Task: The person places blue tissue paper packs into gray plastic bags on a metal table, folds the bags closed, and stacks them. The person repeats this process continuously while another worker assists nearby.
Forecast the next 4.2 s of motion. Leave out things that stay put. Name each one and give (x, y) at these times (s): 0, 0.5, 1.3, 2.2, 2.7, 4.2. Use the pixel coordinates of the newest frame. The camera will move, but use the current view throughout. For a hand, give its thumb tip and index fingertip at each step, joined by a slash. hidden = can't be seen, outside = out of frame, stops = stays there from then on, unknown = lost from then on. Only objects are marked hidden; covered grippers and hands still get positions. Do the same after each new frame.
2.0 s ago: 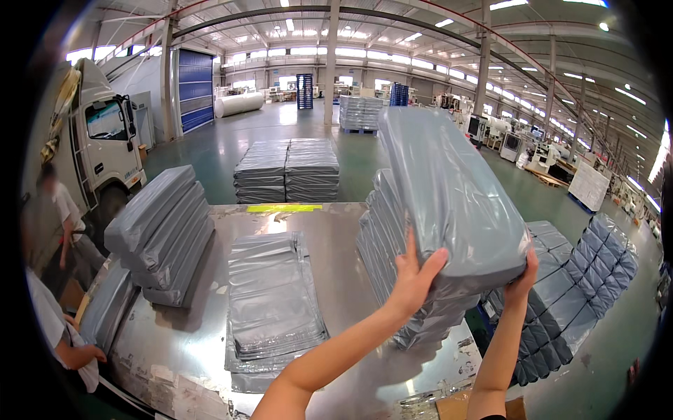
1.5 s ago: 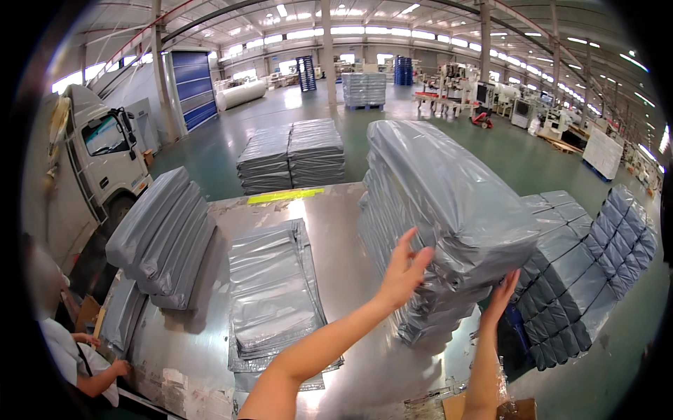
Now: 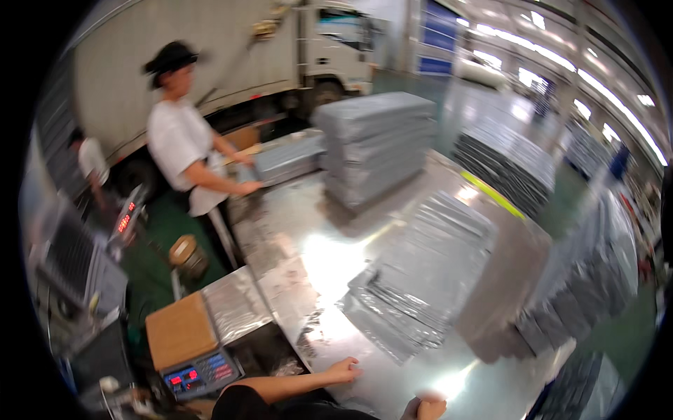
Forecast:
left hand: (362, 372)/(356, 364) (272, 371)/(273, 369) (242, 378)/(250, 382) (235, 394)/(242, 398) (233, 398)/(241, 403) (225, 401)/(226, 395)
right hand: (420, 396)/(426, 395) (329, 367)/(331, 364) (301, 342)/(309, 338) (255, 361)/(261, 352) (251, 361)/(257, 352) (287, 349)/(293, 346)

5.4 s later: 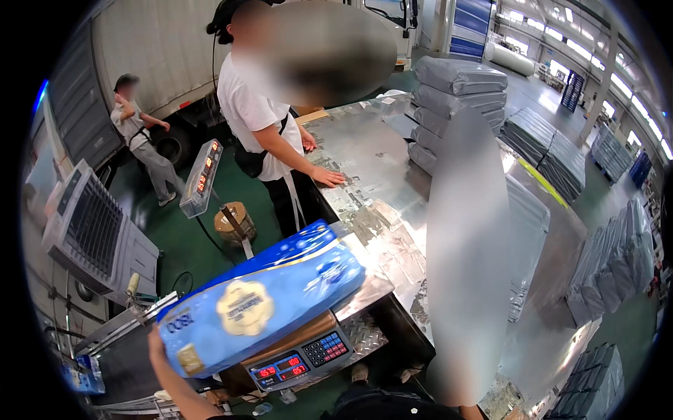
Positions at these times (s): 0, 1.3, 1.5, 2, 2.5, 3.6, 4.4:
blue tissue paper pack: (258, 302) (525, 300) (526, 338) (487, 318) (511, 274) hidden hidden
gray plastic mailer bag: (524, 241) (524, 241) (524, 241) (526, 216) (530, 210) (512, 258) (515, 263)
left hand: (149, 326)/(162, 327) (483, 287)/(479, 290) (491, 252)/(493, 247) (493, 231)/(491, 228) (498, 221)/(499, 219) (446, 319)/(438, 318) (439, 313)/(433, 312)
right hand: (440, 371)/(447, 374) (539, 317)/(537, 304) (559, 347)/(554, 335) (538, 328)/(521, 324) (523, 301)/(520, 298) (493, 347)/(491, 348) (469, 315)/(472, 309)

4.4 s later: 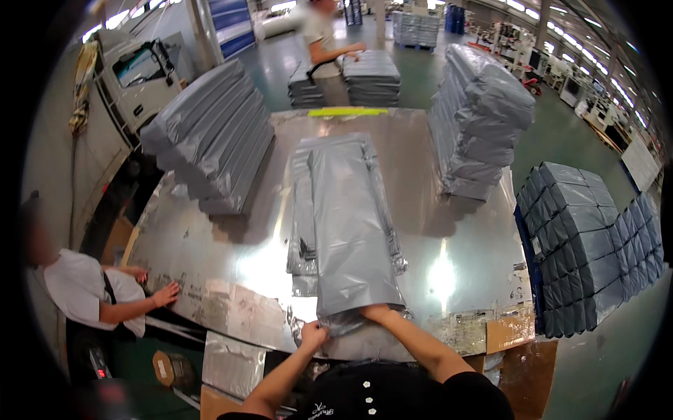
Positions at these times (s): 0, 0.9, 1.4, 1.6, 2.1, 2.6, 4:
gray plastic mailer bag: (350, 231) (349, 236) (351, 233) (358, 230) (356, 227) (351, 230) (352, 209)
left hand: (328, 327)/(325, 329) (322, 335)/(326, 335) (342, 319)/(348, 309) (346, 310)/(358, 302) (352, 308)/(364, 296) (351, 309)/(362, 294) (314, 277)/(319, 274)
right hand: (357, 304)/(356, 294) (331, 335)/(334, 332) (428, 363)/(428, 359) (375, 336)/(371, 328) (373, 329)/(372, 323) (371, 328)/(369, 322) (388, 260)/(388, 259)

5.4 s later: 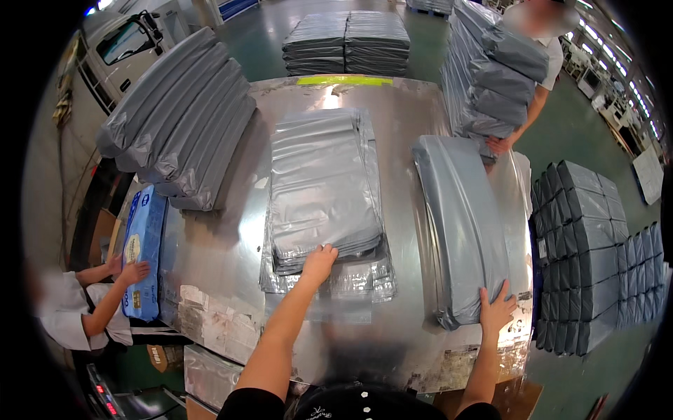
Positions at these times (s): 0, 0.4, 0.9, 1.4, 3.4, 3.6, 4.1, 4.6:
gray plastic mailer bag: (465, 229) (467, 227) (474, 187) stops
left hand: (329, 262)/(331, 257) (320, 299)/(318, 290) (320, 338)/(318, 332) unknown
right hand: (485, 290)/(510, 282) (440, 308)/(461, 294) (412, 265)/(419, 256) (332, 338)/(338, 332) (326, 342)/(336, 338) (324, 338)/(334, 335) (330, 341)/(338, 335) (335, 336)/(345, 335)

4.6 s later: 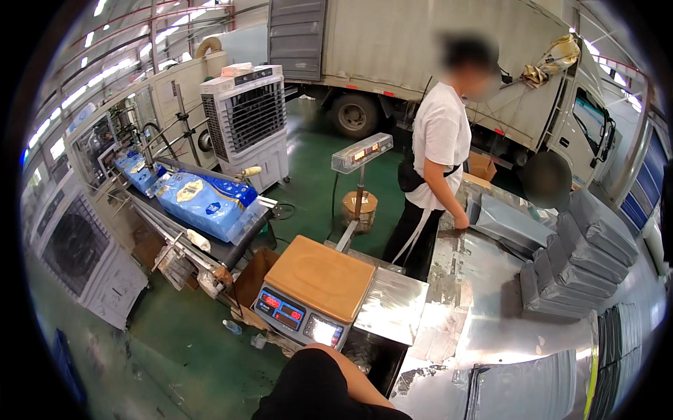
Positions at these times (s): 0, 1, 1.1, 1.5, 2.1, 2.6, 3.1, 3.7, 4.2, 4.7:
blue tissue paper pack: (207, 205) (207, 205) (315, 252) (313, 257) (405, 279) (478, 365) outside outside outside outside
gray plastic mailer bag: (524, 388) (524, 388) (524, 388) (524, 388) (524, 388) (524, 388) (524, 388) (553, 396) (558, 394) (557, 385)
left hand: outside (329, 218)/(326, 216) (293, 204)/(290, 199) (234, 212)/(215, 213) (297, 221)/(307, 231) (431, 355)/(435, 347) (480, 390)/(483, 390) (511, 384)/(512, 378) (519, 379)/(522, 380) (522, 364)/(523, 361)
right hand: outside outside outside outside outside (481, 387)/(472, 379) outside outside outside (522, 419)/(528, 419)

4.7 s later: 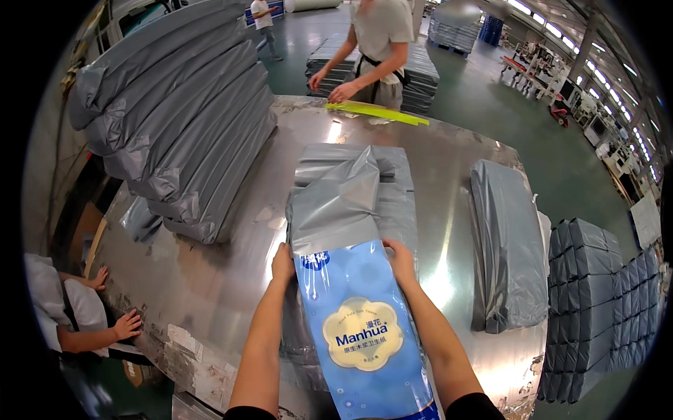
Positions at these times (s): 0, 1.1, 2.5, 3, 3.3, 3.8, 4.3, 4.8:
gray plastic mailer bag: (336, 208) (370, 316) (359, 325) (355, 341) (357, 343) (362, 342) (359, 328) (359, 329)
left hand: (288, 253)/(285, 249) (344, 414)/(345, 408) outside outside outside outside (352, 407)/(368, 399) (348, 409)/(367, 401)
right hand: (379, 256)/(383, 242) (433, 416)/(431, 410) (357, 405)/(357, 391) outside outside outside outside outside

